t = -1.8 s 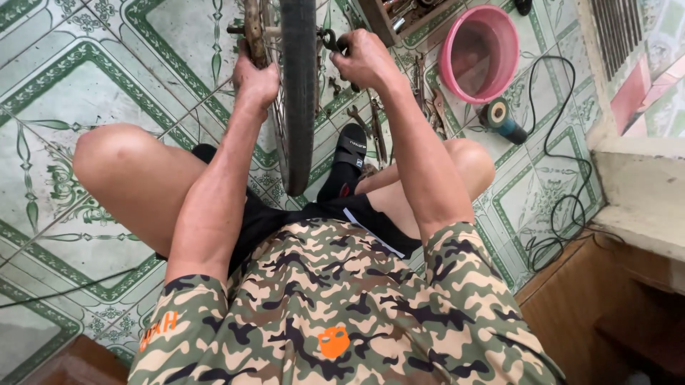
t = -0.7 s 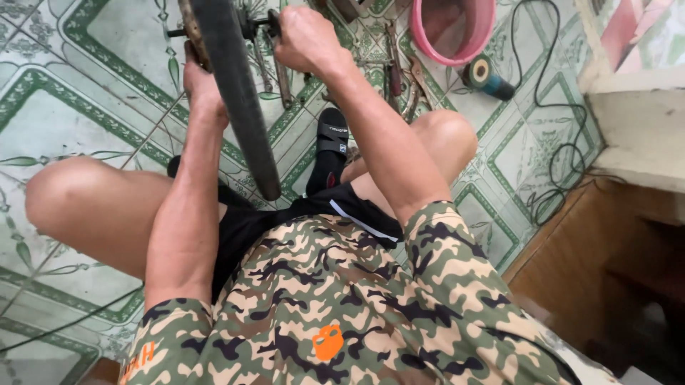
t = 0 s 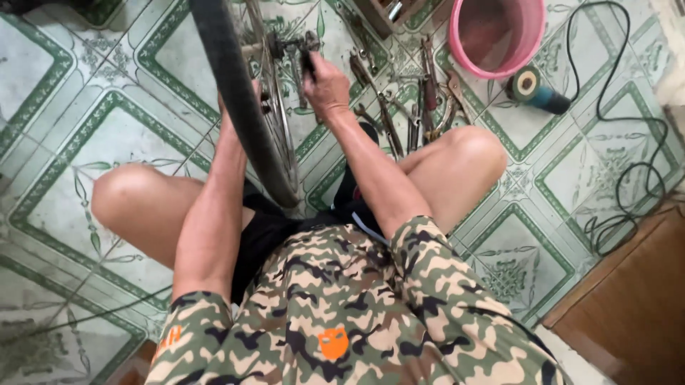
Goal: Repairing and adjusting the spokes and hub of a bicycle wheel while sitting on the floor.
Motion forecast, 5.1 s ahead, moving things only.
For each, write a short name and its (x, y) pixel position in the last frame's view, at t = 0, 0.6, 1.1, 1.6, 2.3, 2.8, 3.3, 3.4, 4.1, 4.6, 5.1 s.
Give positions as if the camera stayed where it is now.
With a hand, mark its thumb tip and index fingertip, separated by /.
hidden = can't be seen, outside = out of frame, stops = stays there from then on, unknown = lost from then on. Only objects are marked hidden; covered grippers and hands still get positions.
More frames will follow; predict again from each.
bicycle wheel: (246, 70) (260, 79) (274, 76) (277, 79) (255, 96) (252, 94) (275, 83) (276, 82) (283, 84) (274, 90) (240, 82)
black open-end wrench: (308, 60) (315, 66) (305, 57) (303, 55) (304, 66) (315, 115) (320, 64) (315, 62) (307, 51) (305, 59) (296, 61)
rusty locking pliers: (233, 72) (229, 68) (236, 64) (239, 65) (230, 79) (224, 89) (239, 72) (240, 71) (244, 71) (239, 74) (245, 90)
left hand: (253, 84)/(244, 90) (259, 76)/(235, 65) (256, 84)/(236, 66) (258, 84)/(233, 67) (228, 75)/(247, 77) (235, 80)/(239, 75) (263, 87)/(242, 74) (263, 89)/(241, 74) (263, 87)/(234, 66) (274, 84)/(244, 70) (229, 73)/(245, 80)
right hand: (306, 70)/(309, 60) (312, 78)/(313, 66) (305, 66)/(310, 57) (306, 64)/(306, 56) (306, 76)/(307, 64) (312, 120)/(317, 113) (317, 77)/(320, 64) (315, 72)/(317, 62) (311, 62)/(319, 59) (313, 70)/(315, 63) (296, 65)/(297, 47)

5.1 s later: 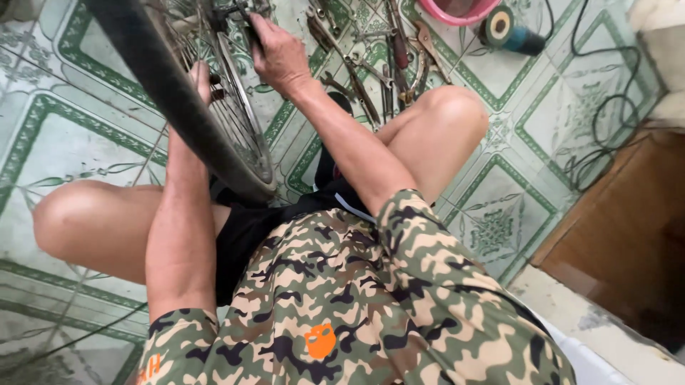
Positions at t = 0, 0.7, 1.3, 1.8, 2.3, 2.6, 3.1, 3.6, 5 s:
bicycle wheel: (198, 64) (210, 62) (231, 52) (238, 62) (207, 75) (202, 67) (187, 54) (218, 56) (229, 61)
black open-end wrench: (254, 32) (277, 28) (261, 19) (264, 24) (254, 27) (261, 21) (279, 52) (270, 21) (264, 21)
rusty locking pliers: (205, 73) (175, 54) (188, 43) (191, 47) (207, 58) (214, 63) (202, 63) (180, 44) (188, 44)
left hand: (184, 56)/(203, 61) (200, 52)/(191, 41) (224, 53)/(191, 45) (225, 55)/(191, 42) (183, 50)/(211, 56) (173, 46)/(197, 53) (169, 34)/(187, 42) (218, 55)/(180, 35) (228, 51)/(196, 31)
right hand: (255, 37)/(252, 15) (272, 35)/(274, 18) (266, 34)/(267, 23) (268, 34)/(270, 26) (263, 39)/(256, 21) (259, 33)/(256, 9) (277, 61)/(283, 56) (266, 31)/(271, 16) (267, 27)/(273, 19)

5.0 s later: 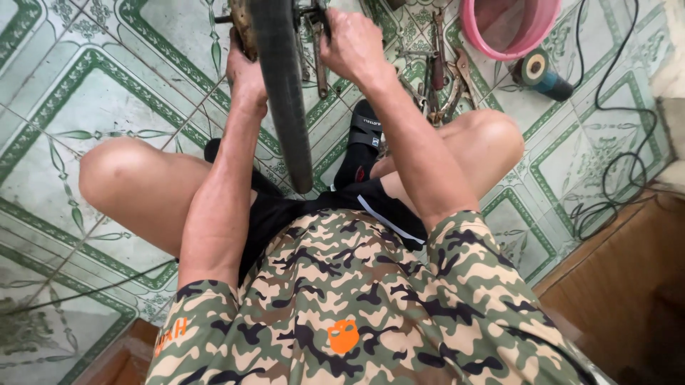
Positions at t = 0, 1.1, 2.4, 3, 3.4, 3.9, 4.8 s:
bicycle wheel: (281, 59) (266, 36) (278, 46) (284, 53) (288, 53) (292, 57) (267, 56)
black open-end wrench: (324, 27) (323, 21) (326, 29) (342, 53) (341, 37) (334, 35) (327, 44)
rusty locking pliers: (245, 35) (226, 22) (247, 37) (247, 41) (253, 39) (255, 41) (236, 49)
left hand: (284, 49)/(255, 25) (265, 33)/(235, 17) (284, 57)/(257, 33) (280, 52)/(250, 30) (289, 53)/(248, 37) (287, 52)/(249, 35) (235, 43)/(260, 46)
right hand: (327, 34)/(333, 27) (323, 32)/(320, 19) (321, 28)/(323, 6) (340, 63)/(345, 50) (341, 49)/(341, 34) (338, 47)/(339, 40) (324, 53)/(330, 43)

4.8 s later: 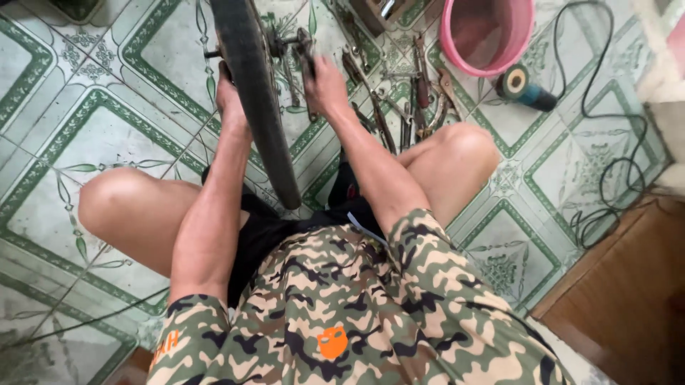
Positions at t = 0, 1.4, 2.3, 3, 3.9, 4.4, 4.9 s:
bicycle wheel: (254, 75) (267, 71) (257, 80) (279, 76) (256, 82) (224, 68) (256, 78)
black open-end wrench: (309, 62) (311, 54) (321, 63) (313, 56) (313, 62) (322, 92) (325, 40)
rusty locking pliers: (225, 71) (239, 66) (229, 70) (241, 66) (228, 69) stops
left hand: (223, 65)/(246, 66) (269, 73)/(246, 58) (250, 71)/(245, 65) (266, 78)/(235, 62) (236, 77)/(253, 82) (242, 82)/(215, 72) (247, 69)/(245, 63)
right hand: (307, 70)/(313, 61) (316, 65)/(318, 59) (316, 71)/(320, 57) (315, 69)/(319, 64) (311, 61)/(312, 61) (321, 98)/(327, 95) (319, 56)/(325, 43)

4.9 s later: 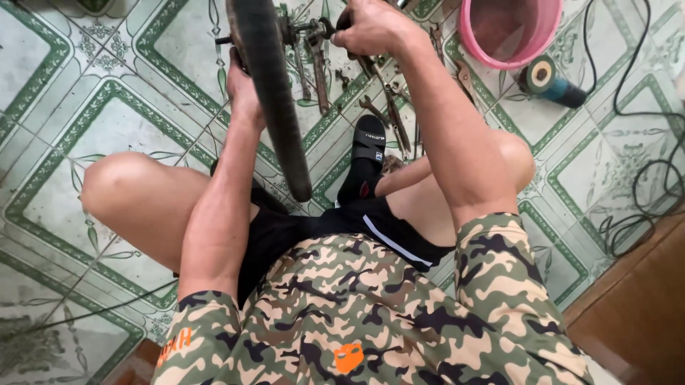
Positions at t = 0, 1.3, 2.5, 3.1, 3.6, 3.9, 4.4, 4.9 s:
bicycle wheel: (270, 64) (279, 75) (279, 73) (282, 79) (249, 83) (239, 87) (261, 83) (284, 83)
black open-end wrench: (344, 24) (326, 49) (329, 46) (325, 48) (315, 58) (295, 76) (333, 56) (319, 48)
rusty locking pliers: (239, 56) (246, 57) (244, 57) (247, 60) (263, 93) (254, 101) (230, 68) (242, 66)
left hand: (261, 55)/(259, 48) (263, 54)/(259, 54) (275, 63)/(251, 48) (279, 67)/(250, 50) (234, 63)/(245, 69) (235, 62)/(247, 70) (248, 67)/(246, 63) (266, 77)/(240, 59)
right hand: (336, 40)/(343, 27) (326, 57)/(331, 49) (329, 56)/(333, 49) (329, 56)/(330, 53) (313, 63)/(314, 62) (293, 78)/(295, 68) (328, 65)/(334, 49) (322, 58)/(323, 48)

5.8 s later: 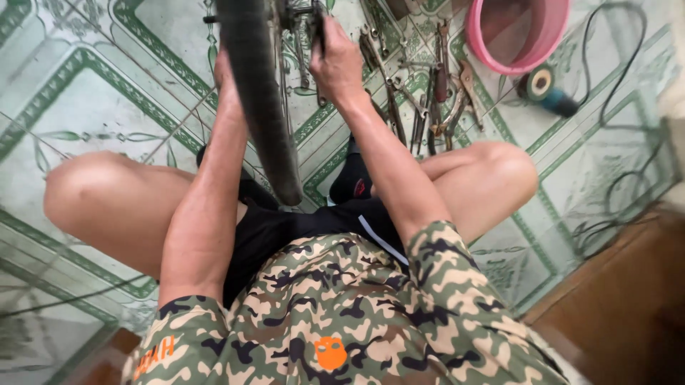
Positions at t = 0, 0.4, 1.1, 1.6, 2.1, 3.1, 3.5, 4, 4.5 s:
bicycle wheel: (257, 64) (250, 53) (278, 60) (281, 56) (262, 53) (281, 46) (284, 50) (267, 49) (255, 57)
black open-end wrench: (319, 32) (338, 52) (328, 27) (323, 23) (306, 35) (320, 13) (317, 12) (307, 24) (327, 42)
rusty locking pliers: hidden hidden (239, 36) (240, 34) (225, 34) (234, 30) (236, 30) (226, 26) (218, 34)
left hand: (232, 36)/(249, 40) (240, 37)/(243, 50) (274, 44)/(245, 26) (274, 42)/(237, 23) (225, 34)/(247, 31) (254, 53)/(221, 23) (257, 54)/(224, 24) (264, 42)/(231, 19) (252, 45)/(224, 26)
right hand: (314, 34)/(317, 25) (332, 54)/(334, 46) (326, 34)/(330, 25) (326, 32)/(329, 30) (300, 43)/(302, 30) (321, 25)/(327, 12) (317, 23)/(329, 20) (304, 28)/(311, 21) (321, 52)/(323, 45)

